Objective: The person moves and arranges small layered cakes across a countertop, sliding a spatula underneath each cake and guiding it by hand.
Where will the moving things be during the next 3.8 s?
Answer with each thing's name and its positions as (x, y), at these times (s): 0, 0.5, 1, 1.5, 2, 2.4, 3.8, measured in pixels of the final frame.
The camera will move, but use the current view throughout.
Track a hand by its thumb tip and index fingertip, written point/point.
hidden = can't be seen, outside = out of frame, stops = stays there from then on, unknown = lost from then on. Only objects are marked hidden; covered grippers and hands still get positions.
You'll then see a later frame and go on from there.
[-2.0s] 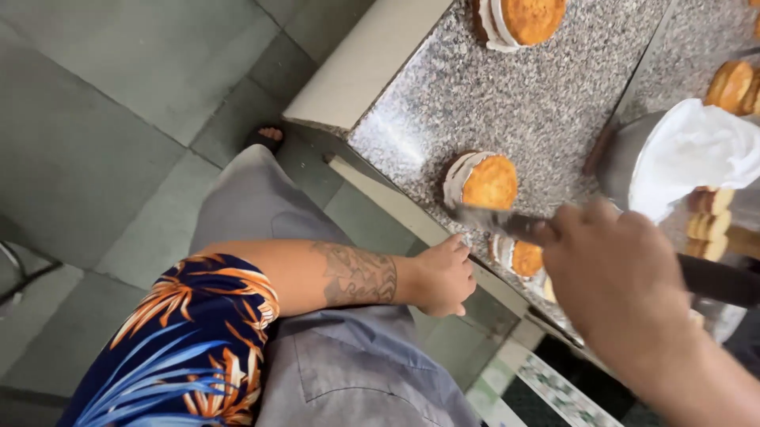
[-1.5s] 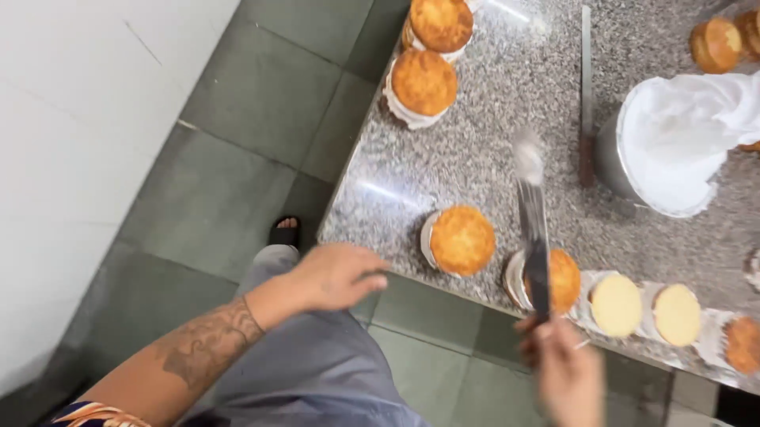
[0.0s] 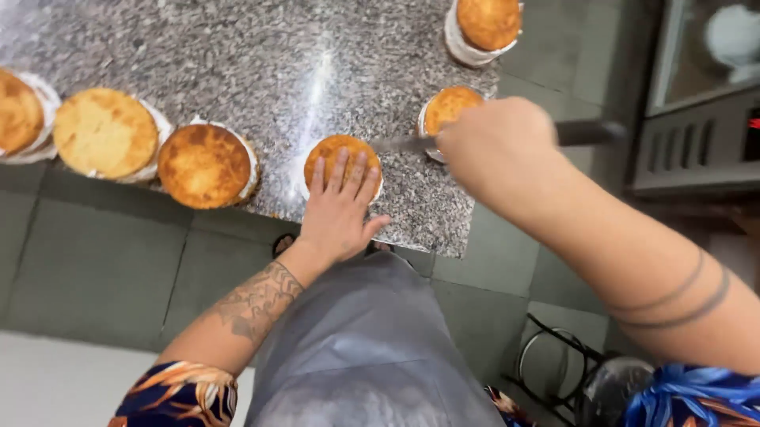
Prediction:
black-handled metal spatula: (487, 139) (485, 118) (306, 102) (393, 125) (405, 77) (461, 82) (455, 187)
left hand: (389, 216)/(374, 163) (392, 221)/(377, 163) (424, 182)/(387, 132) (495, 219)/(462, 183) (414, 194)/(397, 147) (401, 206)/(389, 148) (433, 307)/(423, 290)
right hand: (467, 155)/(471, 154) (491, 119)/(477, 118) (308, 130)/(325, 125) (407, 165)/(402, 154) (462, 83)/(422, 69) (539, 73)/(487, 69) (502, 201)/(479, 176)

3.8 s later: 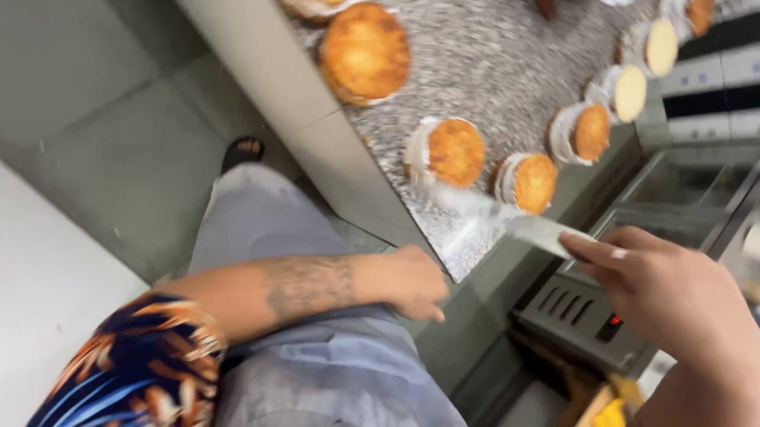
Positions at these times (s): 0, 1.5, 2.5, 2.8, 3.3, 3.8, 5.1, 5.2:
black-handled metal spatula: (546, 235) (426, 160) (352, 187) (325, 165) (411, 245) (543, 162) (529, 107) (503, 128)
orange-topped layered cream cake: (446, 153) (527, 50) (516, 66) stops
dark brown-topped layered cake: (365, 53) (365, 53) (365, 53) (363, 35) (425, 87) (420, 97) stops
left hand: (438, 316)/(427, 298) outside (337, 88)/(370, 46) (344, 88)/(373, 37) (399, 142)/(425, 94) (401, 149)/(430, 112) (444, 278)/(468, 240) (426, 284)/(433, 257)
right hand: (585, 267)/(571, 239) (412, 179)/(402, 174) (344, 244)/(354, 220) (335, 192)/(329, 179) (416, 283)/(413, 267) (515, 145)/(512, 155) (499, 137)/(488, 131) (538, 157)/(508, 139)

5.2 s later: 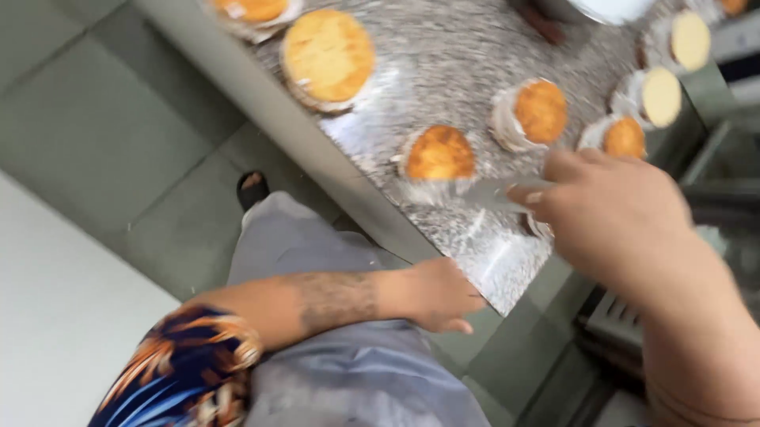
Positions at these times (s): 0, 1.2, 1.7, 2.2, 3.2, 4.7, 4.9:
black-handled metal spatula: (517, 193) (442, 262) (402, 279) (409, 158) (378, 236) (541, 93) (487, 24)
dark brown-topped layered cake: (437, 160) (437, 160) (423, 156) (462, 15) stops
yellow-topped layered cake: (327, 59) (327, 59) (327, 59) (327, 59) (414, 134) (398, 129) (398, 129)
left hand: (466, 332)/(470, 304) (357, 207)/(356, 163) (266, 220)/(256, 181) (280, 121)/(280, 71) (401, 183)/(422, 136) outside outside
right hand: (553, 219)/(524, 202) (430, 311)/(439, 289) (412, 318)/(407, 301) (410, 185)/(402, 184) (375, 249)/(369, 245) (548, 90)/(521, 100) (451, 46)/(455, 69)

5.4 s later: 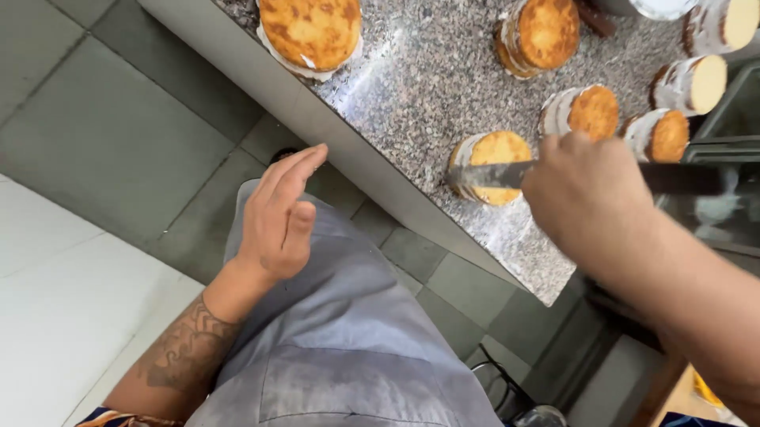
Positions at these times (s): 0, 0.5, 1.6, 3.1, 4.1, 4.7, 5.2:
black-handled metal spatula: (582, 178) (438, 190) (477, 165) outside outside outside outside
mottled golden-topped layered cake: (310, 30) (297, 10) (387, 43) stops
left hand: (309, 201)/(319, 152) (316, 78)/(318, 25) (397, 100)/(422, 43) (151, 157)/(160, 97) (430, 106)/(430, 44) (399, 91)/(419, 44) (419, 166)/(427, 121)
right hand: (557, 199)/(561, 195) (460, 234)/(453, 225) (472, 221)/(479, 202) (417, 26)/outside (584, 7)/outside outside outside

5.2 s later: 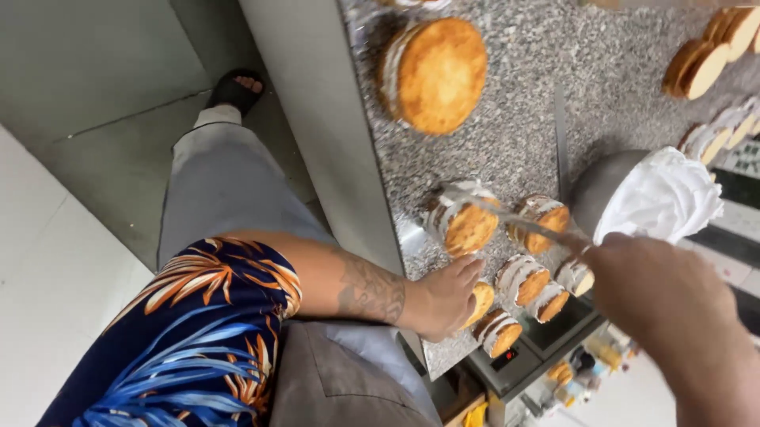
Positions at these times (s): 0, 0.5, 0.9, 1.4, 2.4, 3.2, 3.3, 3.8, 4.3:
black-handled metal spatula: (558, 237) (559, 333) (596, 357) (523, 350) (399, 227) (364, 186) (373, 206) (445, 244) (342, 217)
mottled golden-topped layered cake: (463, 219) (463, 219) (463, 219) (463, 219) (495, 187) (516, 167) stops
golden-topped layered cake: (435, 75) (435, 75) (435, 75) (435, 75) (435, 75) (441, 89) (451, 129) (474, 154) (508, 120)
left hand: (450, 329)/(467, 288) (442, 371)/(446, 333) (433, 291)/(440, 270) (455, 239)/(484, 217) (525, 112)/(524, 89) (413, 146)/(445, 89) (418, 175)/(448, 129) (428, 194)/(469, 159) (462, 91)/(501, 48)
right hand: (603, 264)/(606, 266) (543, 347)/(548, 337) (599, 413)/(597, 374) (518, 343)/(510, 344) (388, 235)/(377, 238) (363, 209)/(353, 209) (370, 225)/(360, 229) (417, 288)/(438, 269) (309, 250)/(331, 236)

